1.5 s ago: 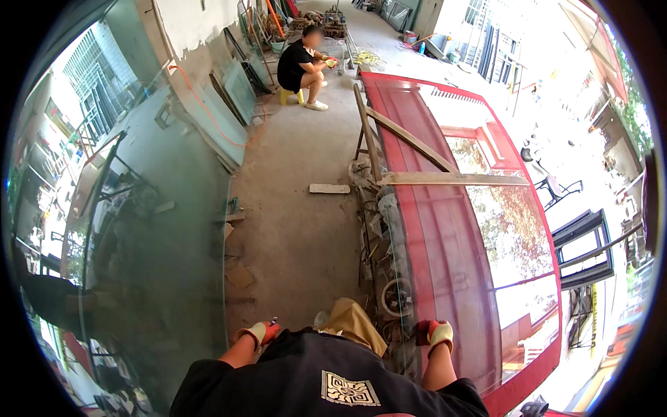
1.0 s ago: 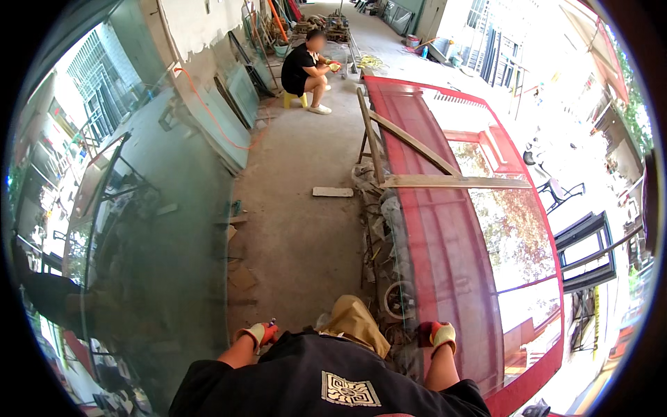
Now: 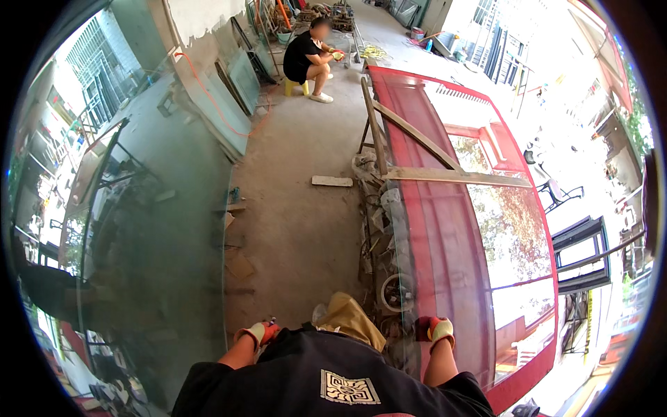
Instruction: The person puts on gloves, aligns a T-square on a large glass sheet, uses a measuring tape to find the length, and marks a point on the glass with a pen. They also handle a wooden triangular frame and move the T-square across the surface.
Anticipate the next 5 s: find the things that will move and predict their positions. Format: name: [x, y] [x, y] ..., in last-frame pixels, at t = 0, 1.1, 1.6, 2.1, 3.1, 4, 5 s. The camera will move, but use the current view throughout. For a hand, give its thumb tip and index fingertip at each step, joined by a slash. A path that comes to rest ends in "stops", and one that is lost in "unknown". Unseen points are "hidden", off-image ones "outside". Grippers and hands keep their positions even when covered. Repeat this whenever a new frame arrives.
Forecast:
yellow tape measure: [431, 329] [427, 329] [427, 331] [423, 188] [365, 151] [427, 210] [417, 159]
purple pen-style glass cutter: [272, 321] [273, 314] [275, 273] [266, 213] [363, 133] [358, 87] [367, 143]
left hand: [278, 329]/[278, 332] [279, 322]/[275, 323] [280, 279]/[279, 283] [270, 216]/[273, 216] [366, 141]/[369, 143] [363, 89]/[362, 96] [372, 144]/[359, 146]
right hand: [430, 323]/[430, 325] [428, 323]/[425, 326] [424, 323]/[423, 322] [424, 170]/[419, 170] [367, 132]/[359, 135] [427, 198]/[421, 205] [419, 147]/[416, 156]

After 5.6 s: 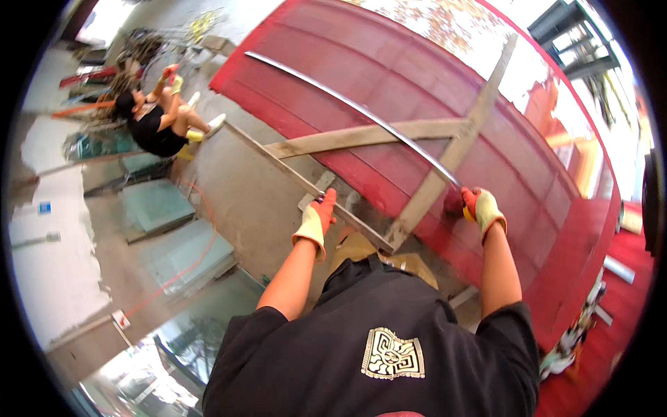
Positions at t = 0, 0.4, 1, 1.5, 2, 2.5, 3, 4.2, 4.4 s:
yellow tape measure: [468, 211] [472, 222] [475, 223] [488, 238] [489, 241] [484, 235] [473, 224] [480, 233] [481, 234]
purple pen-style glass cutter: [321, 199] [321, 204] [324, 215] stops
left hand: [331, 189]/[332, 209] [328, 187]/[326, 202] [320, 188]/[324, 189] [321, 187]/[321, 187] [322, 190]/[326, 194] [321, 189]/[323, 191] stops
right hand: [464, 190]/[469, 197] [471, 204]/[479, 207] [471, 202]/[476, 207] [486, 215]/[482, 224] [488, 218]/[485, 227] [483, 213]/[481, 220] [473, 203]/[473, 210] [480, 209]/[478, 215] [481, 210]/[478, 216]

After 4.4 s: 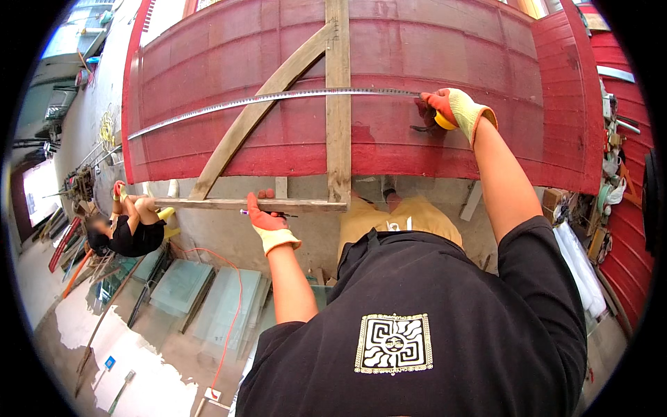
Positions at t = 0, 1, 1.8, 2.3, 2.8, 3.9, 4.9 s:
purple pen-style glass cutter: [271, 214] [271, 215] [270, 214] [270, 213] [257, 202] [259, 224] [306, 274]
left hand: [248, 197]/[255, 193] [254, 197]/[258, 194] [251, 197]/[254, 194] [256, 198]/[268, 198] [252, 197]/[258, 200] [240, 203]/[258, 205] [294, 256]/[301, 259]

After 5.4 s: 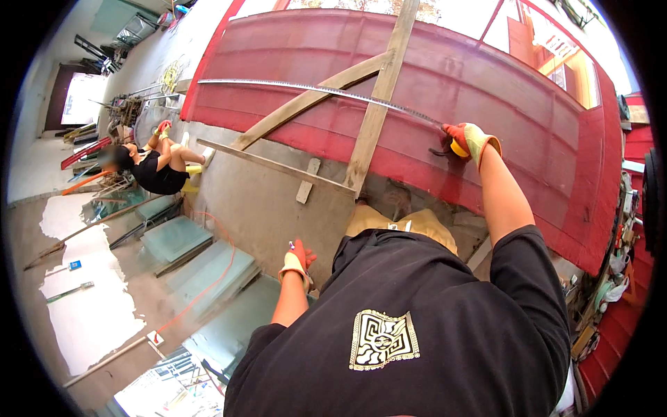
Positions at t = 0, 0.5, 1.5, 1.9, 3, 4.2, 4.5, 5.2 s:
yellow tape measure: [457, 148] [461, 149] [469, 155] [455, 161] [465, 157] [479, 167] stops
purple pen-style glass cutter: [299, 259] [300, 276] [276, 255] [268, 248] [293, 130] [421, 105] [413, 92] [423, 85]
left hand: [297, 240]/[303, 247] [295, 259]/[308, 267] [272, 238]/[279, 244] [262, 233]/[268, 235] [276, 105]/[301, 100] [353, 90]/[356, 73] [352, 90]/[357, 74] [349, 91]/[357, 79]
right hand: [445, 126]/[449, 134] [447, 126]/[452, 135] [450, 137]/[456, 144] [433, 138]/[442, 154] [466, 140]/[481, 133] [440, 99]/[423, 96] [440, 87]/[414, 86] [434, 73]/[422, 78]

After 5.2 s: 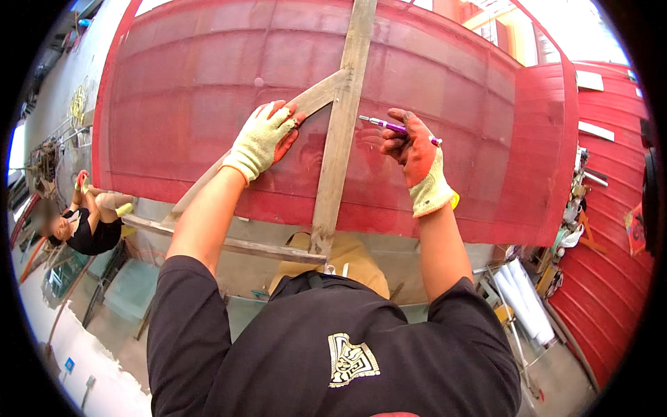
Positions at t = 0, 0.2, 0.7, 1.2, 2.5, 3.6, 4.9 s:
wooden T-square with diagonal brace: [343, 120] [343, 119] [344, 120] [345, 124] [345, 127] [344, 127] [334, 173]
purple pen-style glass cutter: [396, 128] [396, 117] [407, 34] [395, 24] [399, 18] [395, 19] [333, 282]
right hand: [414, 114]/[393, 115] [401, 106]/[386, 107] [401, 24]/[393, 28] [383, 17]/[383, 18] [386, 11]/[383, 16] [384, 14]/[382, 18] [332, 278]/[330, 274]

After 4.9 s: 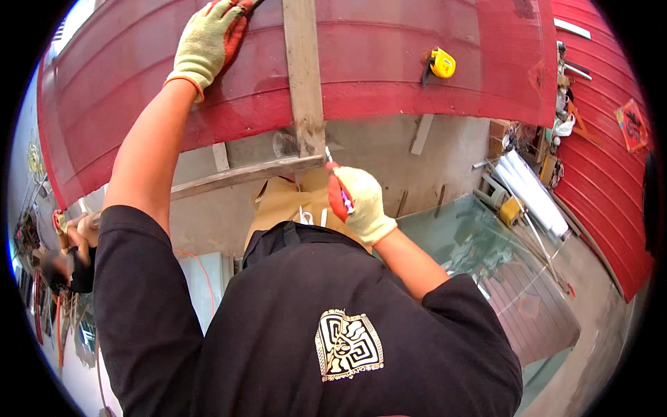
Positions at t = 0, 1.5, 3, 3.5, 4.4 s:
wooden T-square with diagonal brace: [302, 57] [294, 9] [383, 23] [503, 71] [525, 63]
yellow tape measure: [442, 64] [442, 64] [466, 135] [492, 218] [487, 208]
purple pen-style glass cutter: [340, 186] [345, 137] hidden hidden hidden
left hand: [245, 17]/[253, 1] [272, 158]/[281, 147] [269, 179]/[274, 180] [435, 141]/[434, 146] [482, 123]/[481, 131]
right hand: [337, 181]/[333, 176] [345, 125]/[322, 128] [454, 141]/[462, 129] [492, 215]/[490, 217] [484, 207]/[483, 213]

